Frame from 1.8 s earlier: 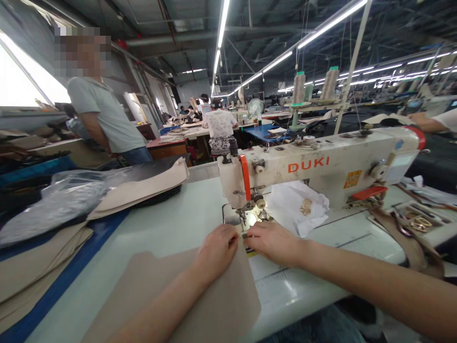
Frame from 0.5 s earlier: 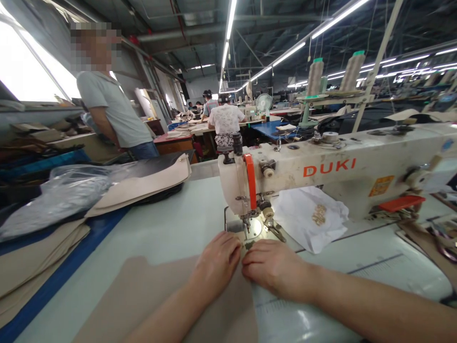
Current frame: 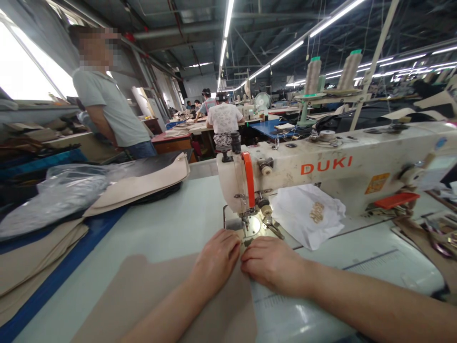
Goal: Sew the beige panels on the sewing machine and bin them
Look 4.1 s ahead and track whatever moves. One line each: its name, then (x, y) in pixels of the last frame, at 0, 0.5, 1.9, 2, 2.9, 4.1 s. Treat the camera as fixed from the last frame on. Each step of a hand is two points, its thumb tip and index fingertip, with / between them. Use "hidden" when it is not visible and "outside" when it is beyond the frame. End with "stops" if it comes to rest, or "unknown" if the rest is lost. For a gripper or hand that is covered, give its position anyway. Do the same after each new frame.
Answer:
beige panel: (174, 301) (167, 313) (190, 271) (189, 272) (185, 281) (187, 276)
left hand: (239, 243)/(241, 252) (237, 249)/(245, 251) (243, 230)/(249, 230) (243, 230)/(249, 230) (243, 234)/(248, 231) (243, 230)/(248, 229)
right hand: (245, 273)/(246, 276) (244, 262)/(245, 263) (252, 243)/(250, 241) (252, 243)/(250, 241) (252, 250)/(251, 250) (251, 246)/(248, 244)

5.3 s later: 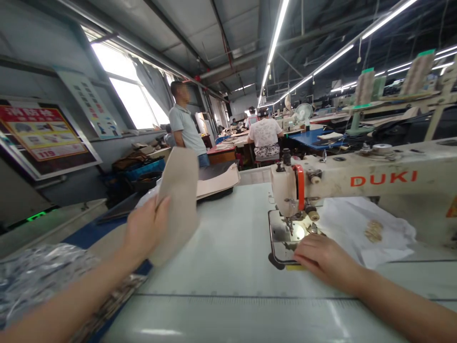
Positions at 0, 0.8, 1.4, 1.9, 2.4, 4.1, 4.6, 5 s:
beige panel: (176, 205) (211, 182) (207, 185) stops
beige panel: (111, 243) (111, 243) (114, 239) (187, 265) hidden (207, 316) (209, 318) (220, 305)
small beige tab: hidden hidden hidden hidden hidden hidden outside (226, 281)
left hand: (169, 197)/(175, 197) (201, 195)/(192, 188) (162, 227)/(157, 228) (202, 237)/(209, 233) unknown
right hand: (295, 255)/(299, 263) (297, 255)/(299, 264) (297, 255)/(300, 264) (296, 258)/(300, 265) (297, 257)/(299, 263) (269, 325)/(255, 280) (269, 324)/(256, 278) (270, 289)/(261, 264)

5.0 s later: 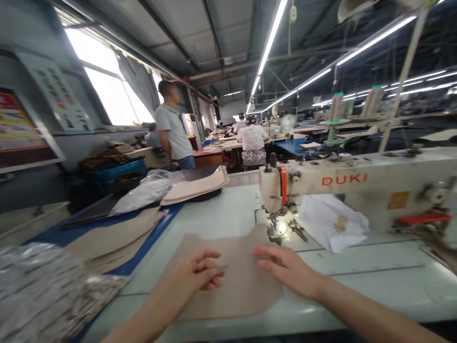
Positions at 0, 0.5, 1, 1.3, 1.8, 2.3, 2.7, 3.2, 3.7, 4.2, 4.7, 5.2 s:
small beige tab: (216, 270) (264, 237) (269, 238) (267, 242) (268, 241) (266, 241) (266, 241) (265, 237) (265, 233) (262, 235) (256, 232) (259, 236)
small gold ring: hidden hidden hidden hidden hidden hidden hidden (274, 235) (271, 232) (263, 235) stops
left hand: (223, 268)/(218, 259) (266, 231)/(263, 237) (269, 242)/(266, 242) (268, 241)/(266, 242) (268, 241)/(267, 243) (267, 240)/(266, 243) (267, 243)/(265, 242) (266, 238)/(264, 238) (263, 234)/(261, 233) (263, 236)/(261, 233) (258, 227)/(257, 230) (263, 237)/(259, 238)
right hand: (256, 273)/(248, 255) (266, 237)/(265, 241) (276, 241)/(270, 237) (334, 221)/(327, 219) (333, 220)/(333, 225) (332, 223)/(332, 230) (331, 220)/(327, 224) (275, 237)/(273, 236) (271, 231)/(268, 231) (264, 234)/(263, 234) (259, 232)/(263, 234) (259, 235)/(263, 236)

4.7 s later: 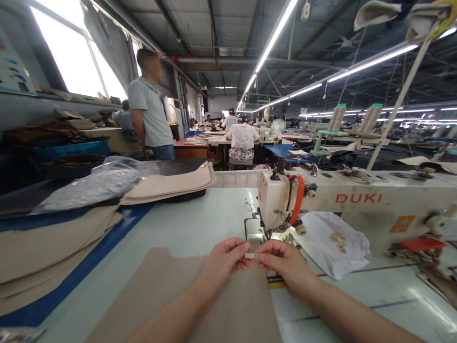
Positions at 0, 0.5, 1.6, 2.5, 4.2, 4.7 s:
beige panel: (191, 300) (191, 300) (191, 300) (191, 300) (190, 313) (192, 312)
small beige tab: (251, 255) (255, 261) (258, 257) (258, 258) (259, 255) (261, 255)
left hand: (255, 248)/(251, 251) (261, 262)/(255, 263) (260, 256)/(252, 255) (258, 261)/(258, 265) (253, 261)/(258, 265) (255, 258)/(259, 269)

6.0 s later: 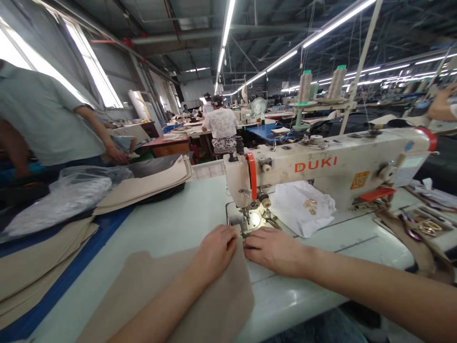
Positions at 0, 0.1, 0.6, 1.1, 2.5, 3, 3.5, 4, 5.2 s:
beige panel: (175, 295) (175, 295) (175, 293) (177, 292) (176, 293) (173, 298) (192, 274) (196, 263) (192, 271)
left hand: (232, 239)/(236, 245) (233, 239)/(236, 245) (234, 238)/(237, 243) (236, 237)/(239, 242) (236, 238)/(239, 242) (235, 241)/(242, 241) (246, 228)/(252, 229) (245, 224)/(251, 223) (244, 226)/(249, 223)
right hand: (249, 261)/(247, 259) (244, 259)/(246, 256) (242, 262)/(243, 262) (242, 262)/(243, 262) (242, 255)/(241, 256) (242, 253)/(243, 253) (253, 241)/(254, 240) (253, 236)/(252, 236) (253, 235)/(252, 235)

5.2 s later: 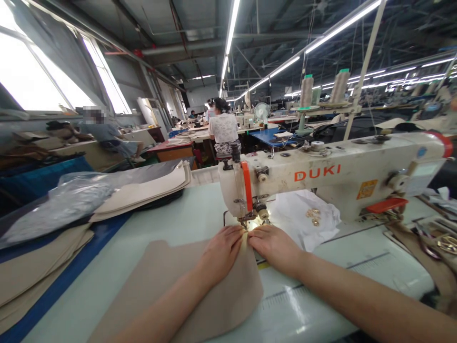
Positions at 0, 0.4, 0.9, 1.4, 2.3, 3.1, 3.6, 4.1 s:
beige panel: (184, 289) (184, 285) (189, 279) (187, 281) (180, 292) outside (63, 242) (144, 193)
left hand: (242, 238)/(248, 234) (242, 239)/(248, 235) (242, 236)/(248, 234) (241, 238)/(247, 236) (227, 248)/(238, 247) (183, 319)/(190, 273) outside (147, 194)/(155, 190)
right hand: (251, 248)/(250, 248) (250, 252)/(252, 252) (250, 249)/(251, 248) (249, 249)/(248, 251) (247, 259)/(240, 258) (251, 254)/(246, 259) (252, 257)/(246, 264) (250, 253)/(244, 258)

